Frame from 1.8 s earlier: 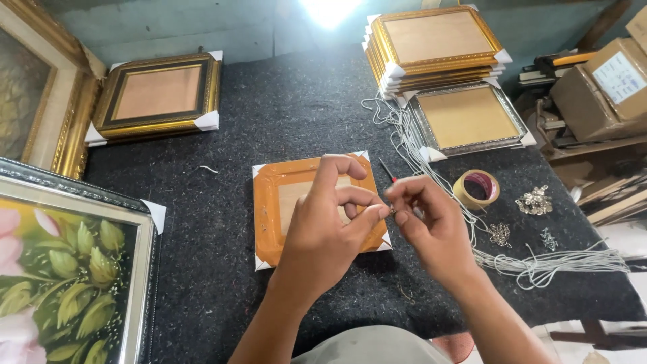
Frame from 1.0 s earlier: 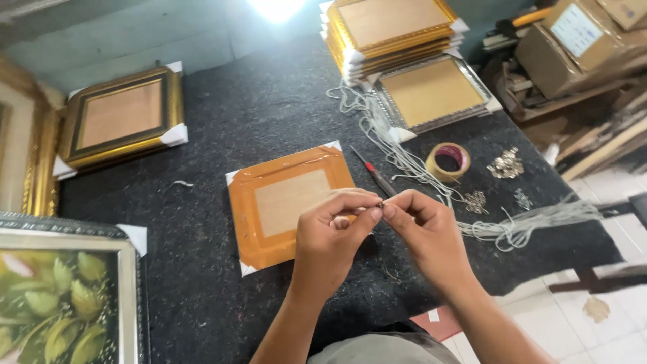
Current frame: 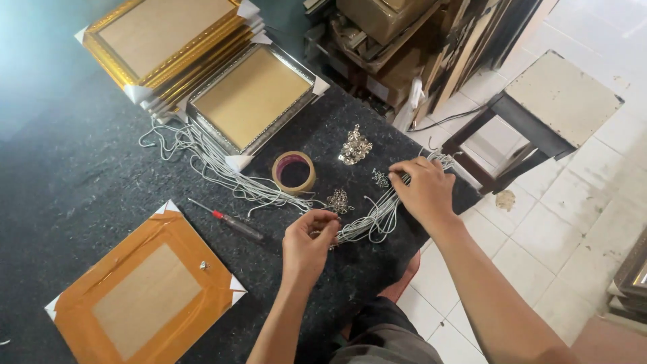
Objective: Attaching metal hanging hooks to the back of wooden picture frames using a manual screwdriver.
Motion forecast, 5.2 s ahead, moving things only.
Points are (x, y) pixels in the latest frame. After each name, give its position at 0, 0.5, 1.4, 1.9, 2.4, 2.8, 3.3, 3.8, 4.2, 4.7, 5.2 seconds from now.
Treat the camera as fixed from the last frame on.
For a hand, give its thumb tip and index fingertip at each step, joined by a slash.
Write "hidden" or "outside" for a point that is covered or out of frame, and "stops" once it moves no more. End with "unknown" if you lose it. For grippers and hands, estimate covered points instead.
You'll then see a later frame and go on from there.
small metal hanging hook: (337, 220) (326, 216) (155, 350) outside (114, 345) (106, 331) (101, 318) (81, 342) (83, 358) (94, 359) (99, 356)
small screw: hidden (375, 169) (156, 350) outside (117, 343) (107, 330) (102, 318) (82, 342) (83, 356) (94, 359) (100, 355)
left hand: (335, 226)/(337, 217) (324, 225)/(323, 213) (155, 358)/(153, 345) outside outside/(97, 359) (89, 349)/(96, 339) (90, 335)/(98, 325) (64, 359)/outside outside outside outside
right hand: (393, 177)/(393, 173) (376, 164)/(376, 166) (168, 356)/(161, 345) outside (126, 344)/(137, 331) (123, 320)/(133, 330) (109, 314)/(130, 314) (99, 327)/(113, 330) (99, 339)/(119, 353) (98, 345)/(127, 347) (120, 337)/(132, 341)

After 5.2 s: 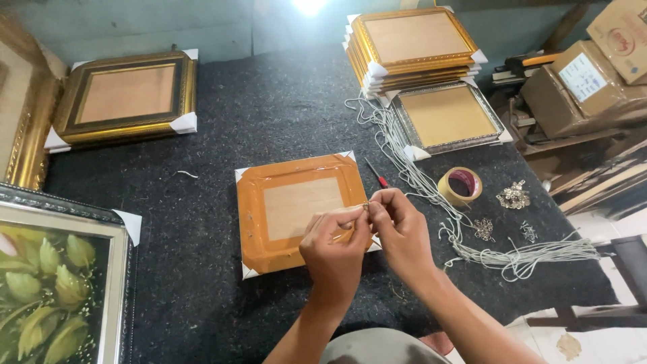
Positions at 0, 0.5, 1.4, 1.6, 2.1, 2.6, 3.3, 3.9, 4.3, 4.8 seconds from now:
screwdriver with red and dark handle: (382, 182) (382, 182) (382, 182) (386, 187) (380, 201) (333, 245) (306, 248) (302, 235) (276, 229) (272, 230)
small metal hanging hook: (365, 206) (363, 207) (340, 210) (267, 216) (251, 241) (253, 255) (265, 242) stops
small screw: (366, 206) (364, 207) (340, 209) (267, 215) (252, 240) (254, 254) (267, 239) (264, 239) (256, 246) (259, 244)
left hand: (363, 212)/(360, 213) (360, 212)/(360, 211) (334, 217)/(331, 209) (267, 224)/(265, 217) (252, 249)/(250, 241) (251, 260)/(252, 254) (261, 242)/(264, 236) stops
right hand: (374, 205)/(372, 213) (373, 208)/(374, 211) (376, 199)/(371, 210) (395, 214)/(392, 194) (385, 235)/(391, 212) (347, 264)/(345, 256) (308, 267)/(302, 252) (306, 249)/(299, 232) (275, 238)/(260, 229) (266, 229)/(266, 227)

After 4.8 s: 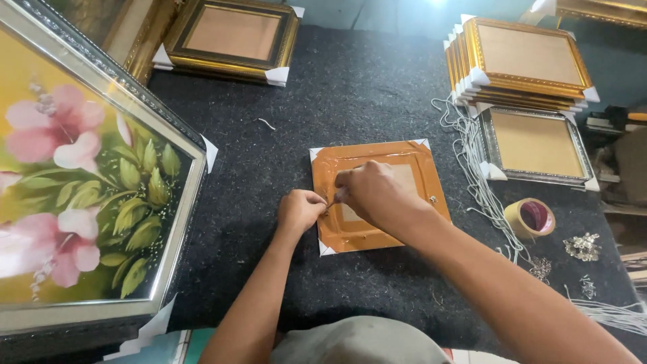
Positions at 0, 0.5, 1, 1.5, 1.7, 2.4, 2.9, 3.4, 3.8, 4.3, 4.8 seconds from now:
right hand: (345, 196)/(345, 194) (346, 198)/(344, 196) (346, 196)/(348, 195) (329, 188)/(350, 189) (338, 195)/(331, 185) (334, 196)/(348, 193) (343, 197)/(350, 200) (355, 203)/(355, 206) (339, 190)/(350, 194) (361, 198)/(355, 206) (362, 206)/(345, 189)

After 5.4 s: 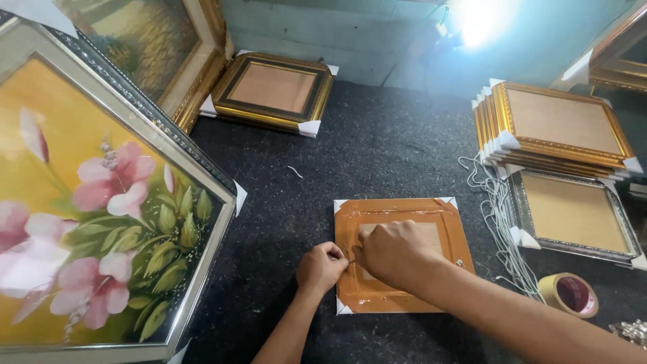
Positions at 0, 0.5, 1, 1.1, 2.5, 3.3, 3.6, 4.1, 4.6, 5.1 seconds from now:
right hand: (364, 253)/(374, 250) (370, 250)/(376, 259) (387, 258)/(379, 263) (376, 255)/(378, 259) (385, 254)/(382, 268) (373, 247)/(380, 263) (373, 251)/(382, 245) (365, 250)/(377, 254) (402, 252)/(362, 263) (362, 257)/(380, 256)

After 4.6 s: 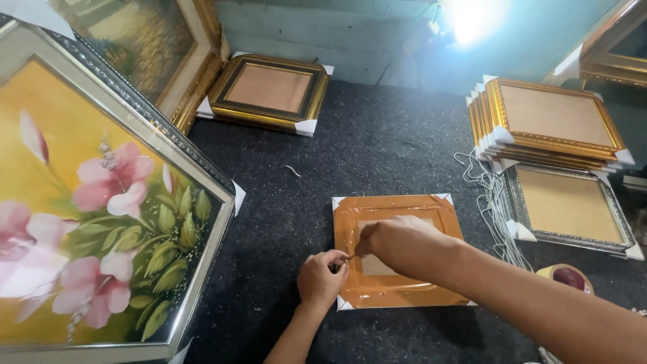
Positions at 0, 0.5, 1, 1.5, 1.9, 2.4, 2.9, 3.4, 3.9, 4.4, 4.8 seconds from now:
right hand: (397, 245)/(359, 256) (359, 250)/(377, 249) (390, 247)/(363, 262) (356, 237)/(378, 242) (381, 241)/(371, 249) (371, 234)/(376, 228) (358, 235)/(378, 241) (375, 242)/(371, 248) (366, 241)/(374, 229) (360, 242)/(374, 247) (380, 240)/(369, 242)

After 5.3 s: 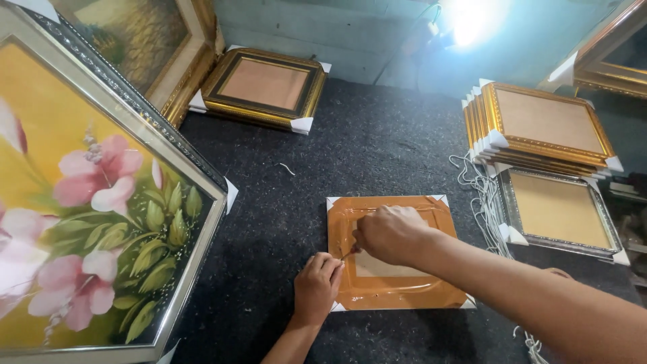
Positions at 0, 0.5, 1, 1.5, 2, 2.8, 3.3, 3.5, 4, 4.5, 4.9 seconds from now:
screwdriver with red and dark handle: (355, 250) (350, 253) (352, 252) (359, 248) (346, 255) (348, 254) (343, 255) (342, 254) (344, 257) (349, 255) (340, 258)
right hand: (355, 237)/(373, 242) (353, 245)/(368, 247) (372, 246)/(353, 250) (385, 250)/(374, 241) (342, 247)/(352, 253) (347, 240)/(358, 247) (357, 250)/(351, 258) (342, 246)/(352, 245) (356, 250)/(354, 255) (347, 247)/(359, 241) (342, 253)/(343, 259)

